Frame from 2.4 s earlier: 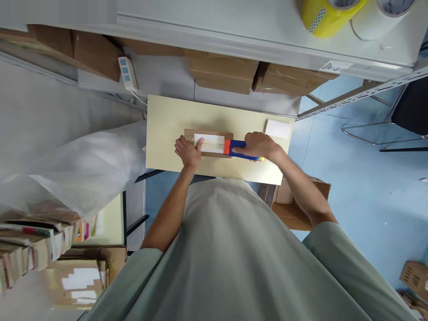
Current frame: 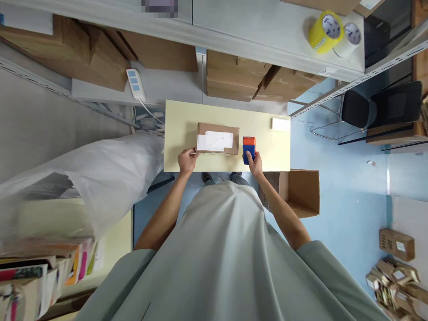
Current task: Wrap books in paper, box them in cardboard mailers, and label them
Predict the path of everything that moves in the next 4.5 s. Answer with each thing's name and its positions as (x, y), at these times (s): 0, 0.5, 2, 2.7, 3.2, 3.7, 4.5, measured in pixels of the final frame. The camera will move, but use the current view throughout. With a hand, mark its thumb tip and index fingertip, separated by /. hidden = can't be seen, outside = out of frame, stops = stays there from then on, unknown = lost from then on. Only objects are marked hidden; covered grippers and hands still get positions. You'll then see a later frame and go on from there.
small cardboard mailer box: (218, 139) (216, 138) (216, 138) (216, 138) (216, 137) (223, 134) (228, 134)
orange and blue tape dispenser: (249, 150) (257, 159) (260, 159) (254, 156) (256, 158) (248, 159) (258, 140)
left hand: (198, 154)/(198, 149) (239, 157)/(240, 149) (226, 160)/(224, 162) (221, 153)/(219, 154) (228, 141)/(226, 148) (230, 145)/(224, 147) (233, 146)/(225, 146)
right hand: (246, 149)/(247, 156) (259, 165)/(261, 159) (260, 164)/(263, 154) (252, 162)/(257, 155) (253, 164)/(257, 160) (247, 166)/(248, 160) (258, 146)/(258, 143)

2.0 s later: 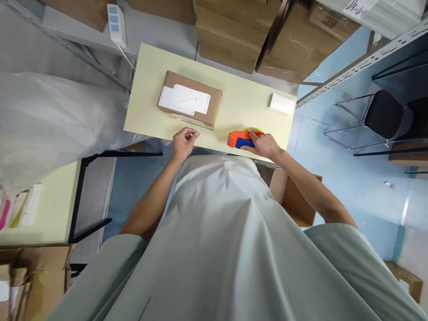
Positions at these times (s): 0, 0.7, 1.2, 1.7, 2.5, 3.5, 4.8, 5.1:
small cardboard mailer box: (190, 101) (190, 101) (190, 99) (200, 98) (208, 99) hidden (200, 108) (201, 107)
orange and blue tape dispenser: (244, 139) (239, 137) (241, 140) (231, 139) (248, 119) (214, 139) (241, 140) (248, 125)
left hand: (198, 132)/(196, 134) (196, 123)/(194, 124) (205, 108)/(205, 120) (208, 113)/(201, 116) (210, 115)/(202, 115) unknown
right hand: (241, 144)/(250, 135) (234, 142)/(244, 138) (234, 145)/(242, 142) (226, 146)/(231, 141) (246, 125)/(248, 122) (219, 143)/(215, 143) (245, 145)/(239, 141) (249, 131)/(248, 128)

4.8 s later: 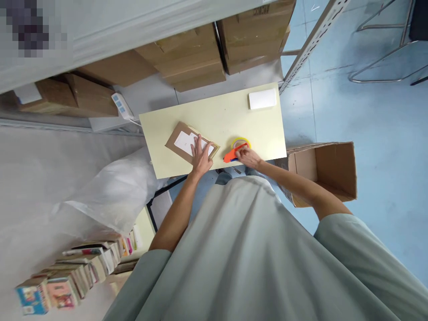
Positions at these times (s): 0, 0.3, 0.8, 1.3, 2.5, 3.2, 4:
small cardboard mailer box: (192, 144) (192, 143) (192, 143) (183, 147) (194, 144) (199, 142) (216, 140)
orange and blue tape dispenser: (237, 151) (238, 134) (230, 138) (207, 97) outside stops
left hand: (213, 159)/(213, 144) (211, 161)/(214, 145) (211, 162)/(215, 145) (188, 120)/(189, 108) (179, 116)/(177, 111) (181, 122)/(183, 133) (209, 140)/(203, 149)
right hand: (242, 154)/(237, 151) (239, 141)/(239, 136) (226, 144)/(228, 143) (200, 105)/(212, 97) (204, 111)/(211, 108) (224, 139)/(219, 142) (227, 134)/(235, 137)

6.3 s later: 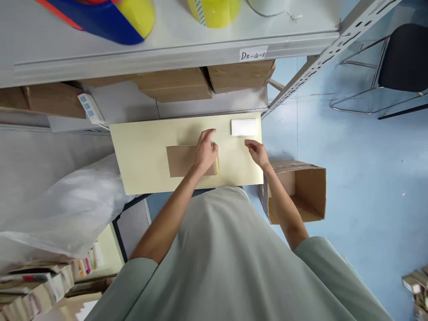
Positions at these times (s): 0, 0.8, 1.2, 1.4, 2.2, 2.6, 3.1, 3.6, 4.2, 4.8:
white adhesive label: (243, 128) (243, 128) (243, 128) (244, 127) (246, 127) (245, 127) (227, 124) (219, 126) (207, 122) (199, 154)
left hand: (212, 145)/(217, 130) (231, 136)/(233, 128) (231, 135)/(233, 127) (231, 135)/(233, 127) (236, 126)/(236, 127) (234, 126)/(232, 125) (224, 114)/(220, 120) (209, 120)/(208, 124) (201, 114)/(198, 123) (181, 151)/(184, 155)
right hand: (246, 147)/(244, 144) (254, 135)/(252, 134) (257, 132)/(254, 131) (256, 132)/(255, 127) (253, 131)/(253, 128) (252, 129)/(255, 129) (226, 132)/(227, 134) (229, 116)/(231, 128) (231, 118)/(231, 128) (211, 149)/(216, 153)

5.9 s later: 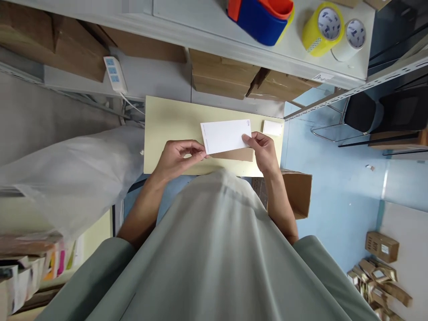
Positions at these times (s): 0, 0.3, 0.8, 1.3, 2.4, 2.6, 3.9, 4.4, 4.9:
white adhesive label: (226, 136) (199, 138) (172, 140) (149, 159) (155, 128) (157, 130) (238, 137) (238, 141) (241, 144)
label backing paper: hidden hidden hidden hidden (133, 130) (110, 122) hidden hidden hidden
left hand: (209, 154)/(204, 155) (179, 160)/(175, 161) (149, 162)/(146, 162) (146, 160)/(146, 161) (103, 133)/(110, 132) (70, 115)/(77, 113) (231, 141)/(218, 143) (230, 142)/(221, 144) (232, 145)/(226, 147)
right hand: (243, 133)/(245, 143) (217, 134)/(224, 145) (188, 136)/(199, 145) (139, 162)/(141, 160) (173, 137)/(182, 144) (174, 136)/(183, 144) (226, 148)/(226, 153) (255, 144)/(251, 150) (252, 146)/(250, 153)

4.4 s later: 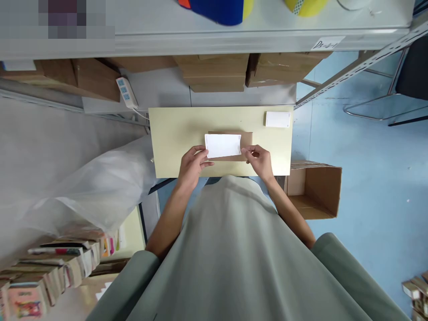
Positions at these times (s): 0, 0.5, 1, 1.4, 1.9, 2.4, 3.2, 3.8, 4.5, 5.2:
white adhesive label: (223, 145) (228, 148) (230, 149) (231, 147) (231, 146) (231, 147) (230, 147) (231, 147) (231, 147) (231, 151)
left hand: (209, 150)/(205, 150) (216, 152)/(212, 153) (220, 150)/(216, 153) (218, 148)/(218, 151) (218, 148)/(218, 150) (218, 148)/(219, 150) (218, 148)/(219, 150) (219, 148)/(219, 150) (220, 150)/(219, 151) (222, 156)/(213, 153)
right hand: (241, 148)/(243, 152) (242, 148)/(244, 155) (242, 147)/(246, 154) (245, 146)/(245, 152) (245, 147)/(246, 151) (246, 148)/(247, 151) (232, 143)/(231, 148) (224, 144)/(224, 148) (218, 138)/(223, 148) (240, 157)/(243, 156)

